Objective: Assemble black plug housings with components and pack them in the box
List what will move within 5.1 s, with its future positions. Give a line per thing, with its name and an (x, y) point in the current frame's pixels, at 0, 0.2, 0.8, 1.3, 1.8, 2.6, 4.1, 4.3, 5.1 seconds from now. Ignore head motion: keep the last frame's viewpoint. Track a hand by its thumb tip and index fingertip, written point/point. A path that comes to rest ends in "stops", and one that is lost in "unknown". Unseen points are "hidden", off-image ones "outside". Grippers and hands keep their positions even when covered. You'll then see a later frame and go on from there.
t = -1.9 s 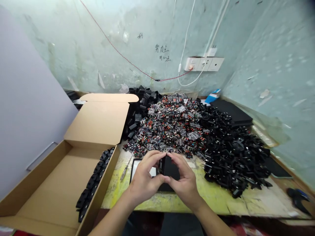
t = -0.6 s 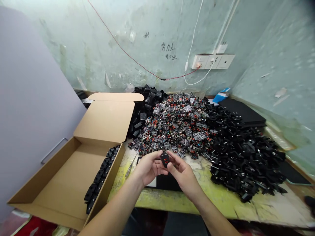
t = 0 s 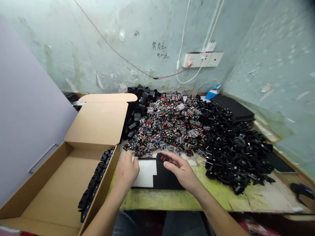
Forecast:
black charger with red USB ports: (162, 159) (163, 158) (164, 154) (165, 155) (164, 155) (158, 165) (66, 233) (66, 235) (61, 235)
small screwdriver: (128, 166) (127, 166) (155, 171) (158, 167) (143, 167) (127, 167) (125, 179) stops
left hand: (137, 157)/(136, 154) (126, 166)/(128, 166) (161, 169)/(159, 155) (164, 166)/(160, 152) unknown
right hand: (164, 163)/(162, 153) (165, 161)/(162, 152) (168, 155)/(165, 147) (165, 159)/(165, 149) (163, 159)/(164, 150) (158, 170)/(162, 152) (163, 176)/(162, 166) (163, 176)/(163, 167) (165, 177)/(164, 168)

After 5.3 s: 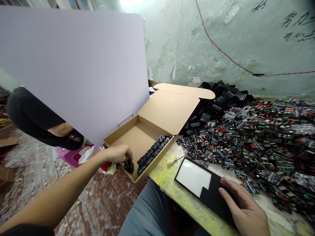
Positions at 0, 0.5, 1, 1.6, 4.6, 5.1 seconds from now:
left hand: (126, 162)/(132, 163) (131, 168)/(140, 161) (158, 145)/(161, 145) (201, 119)/(201, 115) (211, 173)/(216, 165) (214, 176)/(220, 169)
right hand: (221, 189)/(222, 181) (221, 189)/(222, 181) (219, 184)/(218, 175) (219, 177)/(214, 167) unknown

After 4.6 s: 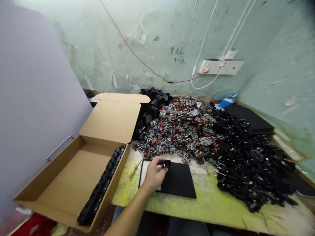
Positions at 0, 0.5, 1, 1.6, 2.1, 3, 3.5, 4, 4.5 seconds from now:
black plug housing: (166, 164) (169, 165) (173, 168) (170, 168) (171, 168) (174, 167) (166, 169) (167, 174) (162, 179)
small flat black insert: hidden hidden (214, 187) (174, 166) (173, 168) (175, 167) hidden hidden hidden
left hand: (166, 170)/(167, 161) (168, 171)/(170, 163) (172, 174)/(175, 165) (171, 174)/(174, 166) (169, 175)/(173, 167) (170, 172)/(173, 165) (170, 172)/(169, 167) (169, 180)/(177, 169) (163, 183)/(163, 184)

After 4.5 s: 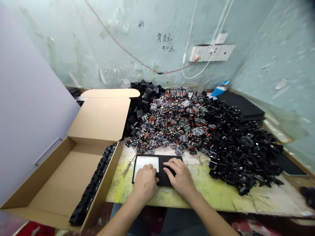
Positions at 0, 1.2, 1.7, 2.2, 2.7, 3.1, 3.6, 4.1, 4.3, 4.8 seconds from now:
black plug housing: (155, 174) (149, 164) (147, 158) (155, 151) (162, 157) (161, 160) (157, 160) (160, 161) (162, 161) (163, 163)
small circuit board: hidden hidden (171, 163) (169, 153) (169, 155) (170, 154) (172, 153) (175, 153) (171, 160) (173, 162)
left hand: (155, 178)/(156, 179) (154, 164)/(155, 164) (153, 157)/(154, 157) (160, 151)/(165, 152) (164, 156)/(168, 157) (163, 156)/(165, 147) (165, 164)/(166, 147) (167, 169)/(166, 146) (169, 170)/(165, 149) (158, 159)/(166, 156)
right hand: (166, 168)/(163, 165) (187, 156)/(171, 147) (169, 165)/(166, 160) (173, 149)/(167, 147) (169, 152)/(165, 149) (173, 152)/(168, 148) (177, 155)/(172, 144) (179, 156)/(176, 144) (174, 164)/(172, 150) (176, 169)/(175, 154)

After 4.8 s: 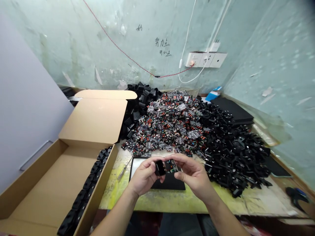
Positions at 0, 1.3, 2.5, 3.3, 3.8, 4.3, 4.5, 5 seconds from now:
black plug housing: (160, 168) (160, 169) (161, 168) (146, 167) (141, 157) (147, 155) (150, 154) (151, 154)
small circuit board: (171, 167) (164, 170) hidden hidden hidden hidden hidden hidden
left hand: (156, 163)/(163, 160) (156, 161)/(165, 163) (164, 163)/(166, 157) (152, 157)/(150, 159) (149, 158)/(146, 154) unknown
right hand: (174, 173)/(172, 158) (168, 176)/(164, 162) (166, 173)/(163, 157) (162, 175)/(159, 159) (189, 138)/(189, 128) (186, 138)/(182, 130) (185, 140)/(175, 132) (177, 124)/(180, 113)

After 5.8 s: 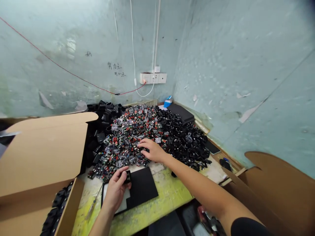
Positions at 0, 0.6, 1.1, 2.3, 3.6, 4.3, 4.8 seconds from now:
black plug housing: (126, 177) (124, 184) (128, 181) (128, 187) (126, 187) (128, 183) (106, 198)
black plug cap with prongs: hidden (169, 146) (138, 173) (134, 184) (129, 186) (128, 179) (107, 192)
left hand: (126, 172)/(128, 168) (121, 178)/(126, 176) (125, 175)/(130, 173) (129, 182)/(131, 181) (117, 171)/(126, 172) (126, 171)/(128, 179) (104, 184)/(108, 183)
right hand: (142, 150)/(138, 146) (167, 148)/(166, 144) (137, 181)/(135, 167) (135, 191)/(129, 178) (129, 196)/(128, 177) (131, 185)/(131, 174) (133, 197)/(132, 180)

